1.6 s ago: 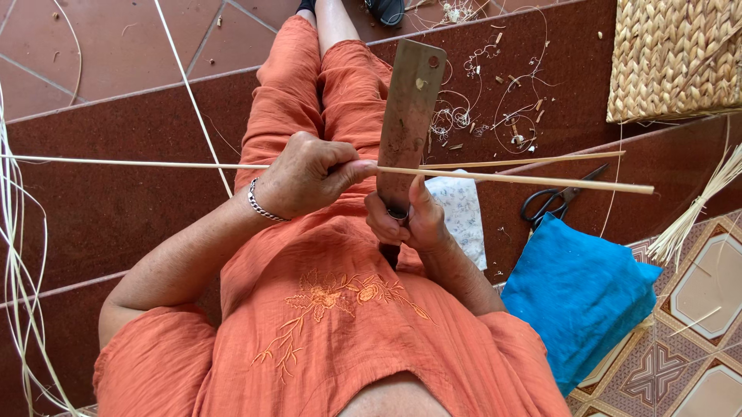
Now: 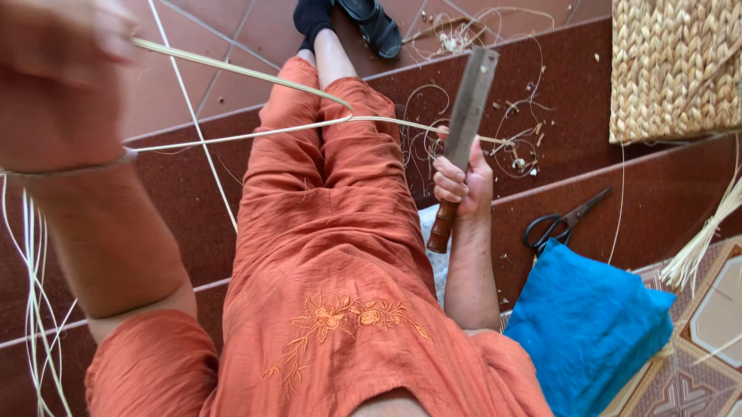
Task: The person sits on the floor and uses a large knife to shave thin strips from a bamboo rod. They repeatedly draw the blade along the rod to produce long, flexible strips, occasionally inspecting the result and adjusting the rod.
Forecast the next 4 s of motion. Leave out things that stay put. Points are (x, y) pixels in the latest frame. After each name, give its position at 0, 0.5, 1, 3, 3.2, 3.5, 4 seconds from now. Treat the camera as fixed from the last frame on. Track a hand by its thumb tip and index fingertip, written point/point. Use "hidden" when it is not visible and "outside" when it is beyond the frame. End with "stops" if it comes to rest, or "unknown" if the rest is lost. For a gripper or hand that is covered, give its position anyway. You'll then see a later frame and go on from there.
large knife with wooden handle: (461, 139) (519, 126) (384, 165) (373, 104) (352, 125) (465, 10) (541, 26)
long bamboo strip: (313, 125) (322, 120) (557, 103) (346, 80) (376, 83) (366, 45) (381, 71)
right hand: (480, 137)/(439, 130) (535, 129)/(492, 105) (410, 132)/(384, 157) (397, 75)/(354, 79) (367, 75)/(335, 94) (489, 26)/(433, 19) (564, 46)/(475, 47)

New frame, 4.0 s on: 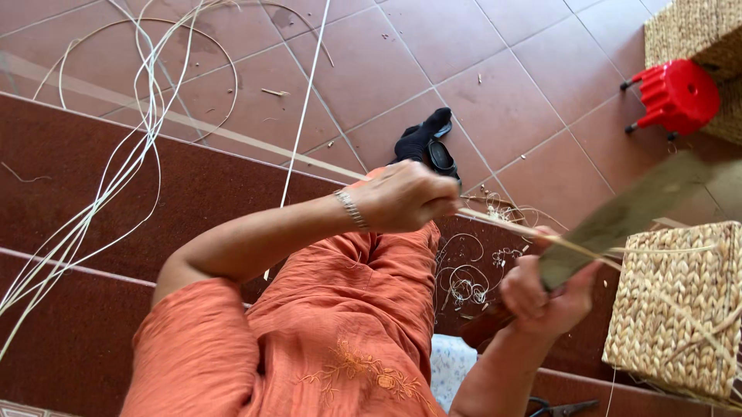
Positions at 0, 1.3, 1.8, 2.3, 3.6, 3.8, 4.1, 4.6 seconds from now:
large knife with wooden handle: (586, 241) (304, 254) (478, 186) (471, 161) (385, 203) (378, 204) (402, 194) (401, 199)
long bamboo strip: (464, 212) (384, 331) (331, 212) (332, 195) (362, 202) (354, 207) (346, 203) (349, 223)
left hand: (450, 209)/(441, 206) (245, 249)/(238, 232) (322, 214)/(320, 208) (326, 199)/(325, 193) (363, 202)/(360, 202) (358, 205)/(355, 208) (341, 205)/(337, 203) (342, 223)/(333, 222)
right hand: (597, 262)/(536, 231) (419, 336)/(334, 335) (499, 206)/(441, 196) (491, 162)/(448, 158) (406, 197)/(365, 194) (399, 199)/(361, 206) (423, 197)/(374, 193) (418, 219)/(356, 218)

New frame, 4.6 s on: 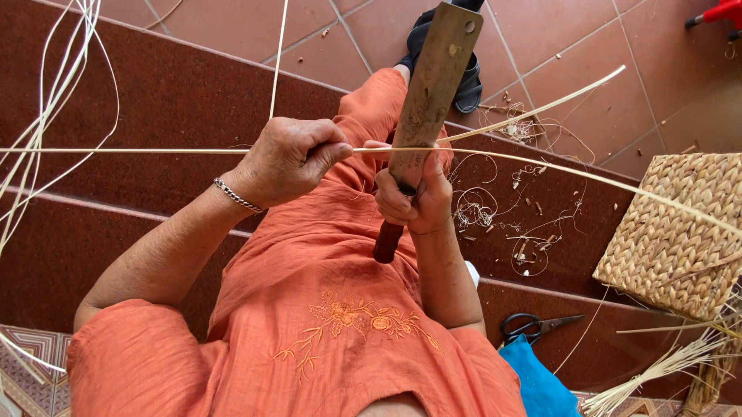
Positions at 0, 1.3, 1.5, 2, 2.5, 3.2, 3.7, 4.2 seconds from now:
large knife with wooden handle: (422, 122) (388, 153) (369, 165) (401, 150) (352, 167) (354, 167) (364, 153) (363, 158)
long bamboo strip: (357, 151) (330, 154) (342, 158) (304, 147) (332, 158) (310, 158) (290, 145) (298, 147)
left hand: (349, 151)/(338, 149) (322, 158)/(315, 160) (335, 162)/(326, 166) (290, 152)/(289, 155) (327, 162)/(323, 164) (296, 164)/(296, 166) (268, 158)/(271, 159) (274, 158)/(276, 160)
right hand: (442, 149)/(365, 143) (413, 149)/(378, 186) (394, 159)/(347, 179) (424, 148)/(370, 143) (372, 158)/(326, 165) (378, 154)/(330, 168) (381, 141)/(334, 135) (380, 143)/(327, 135)

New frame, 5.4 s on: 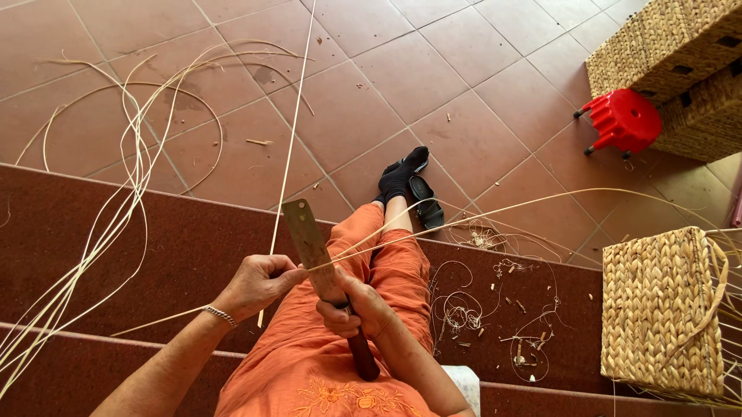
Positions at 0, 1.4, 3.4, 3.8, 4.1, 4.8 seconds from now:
large knife with wooden handle: (326, 281) (347, 264) (344, 293) (385, 267) (389, 276) (335, 273)
long bamboo strip: (307, 271) (304, 262) (317, 185) (266, 222) (284, 245) (352, 247)
thin split bamboo strip: hidden hidden (467, 213) (354, 199) (366, 202) (306, 225)
left hand: (300, 273)/(299, 280) (295, 272)/(297, 273) (274, 181)/(277, 188) (247, 205)/(254, 207) (272, 248)/(274, 244) (267, 285)/(276, 294)
right hand: (343, 264)/(306, 271) (361, 251)/(321, 249) (352, 302)/(336, 300) (381, 282)/(384, 282) (393, 273)/(389, 261) (338, 278)/(337, 251)

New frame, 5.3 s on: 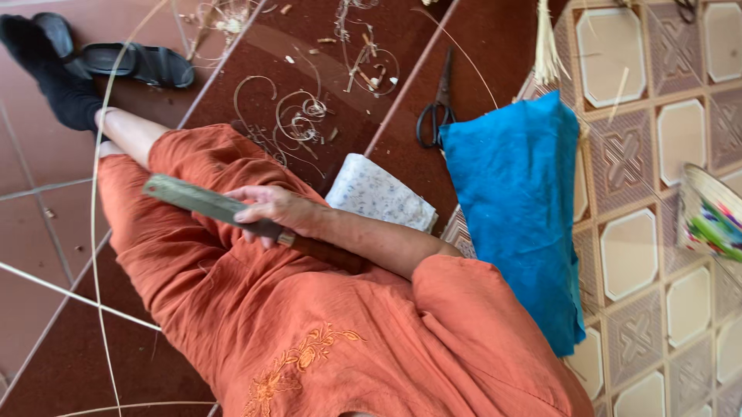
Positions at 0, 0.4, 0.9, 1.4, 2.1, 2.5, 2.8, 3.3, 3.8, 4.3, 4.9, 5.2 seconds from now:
large knife with wooden handle: (249, 218) (257, 215) (235, 211) (230, 255) (246, 266) (251, 231) (255, 208) (233, 248) (243, 218) (245, 196) (222, 217) (226, 237)
long bamboo strip: (96, 258) (46, 288) (175, 147) (219, 218) (235, 238) (241, 253) (236, 245) (228, 225) (227, 245) (218, 244) (216, 245) (225, 211)
left hand: (28, 307)/(34, 303) (45, 302)/(46, 298) (186, 239)/(186, 233) (222, 266)/(220, 253) (235, 282)/(240, 278) (238, 292)/(237, 286) (220, 333)/(221, 325) (226, 287)/(225, 279) (222, 301)/(222, 298) (203, 354)/(202, 349) (208, 313)/(213, 302) (231, 265)/(234, 258)
right hand: (238, 215)/(218, 202) (252, 213)/(230, 204) (231, 210)/(198, 190) (233, 257)/(214, 248) (248, 268)/(234, 261) (256, 230)/(250, 222) (255, 206)/(251, 197) (237, 249)/(232, 239) (240, 215)/(236, 208) (237, 191)/(233, 181) (225, 213)/(223, 204) (229, 236)/(226, 229)

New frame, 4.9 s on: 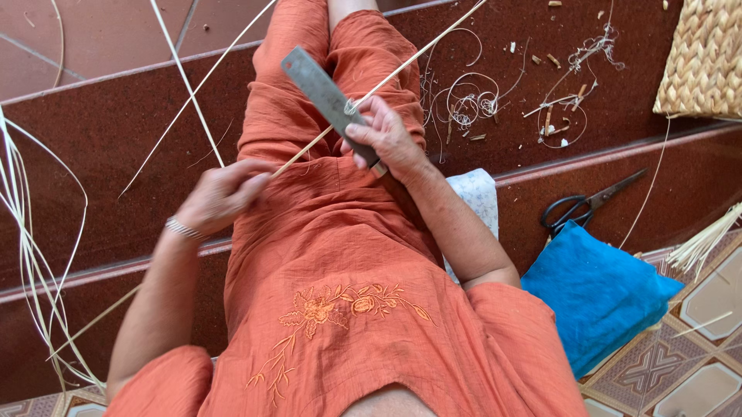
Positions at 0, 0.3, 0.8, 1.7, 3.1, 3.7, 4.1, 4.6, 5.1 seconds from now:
large knife with wooden handle: (345, 122) (333, 140) (340, 138) (336, 142) (379, 89) (383, 93) (409, 89) (388, 95) (338, 117)
long bamboo strip: (319, 138) (350, 119) (323, 142) (349, 115) (298, 141) (331, 108) (299, 127) (287, 124) (306, 119)
left hand: (265, 181)/(273, 175) (313, 162)/(318, 157) (297, 173)/(301, 168) (308, 158)/(311, 156) (218, 211)/(224, 206) (304, 100)/(305, 106) (218, 68)/(221, 71) (254, 91)/(244, 78) (315, 111)/(321, 108)
right hand: (352, 122)/(354, 111) (337, 142)/(338, 132) (344, 137)/(344, 127) (339, 136)/(339, 128) (376, 78)/(380, 73) (376, 76)/(373, 71) (396, 55)/(394, 50) (376, 65)/(373, 60) (339, 116)/(334, 107)

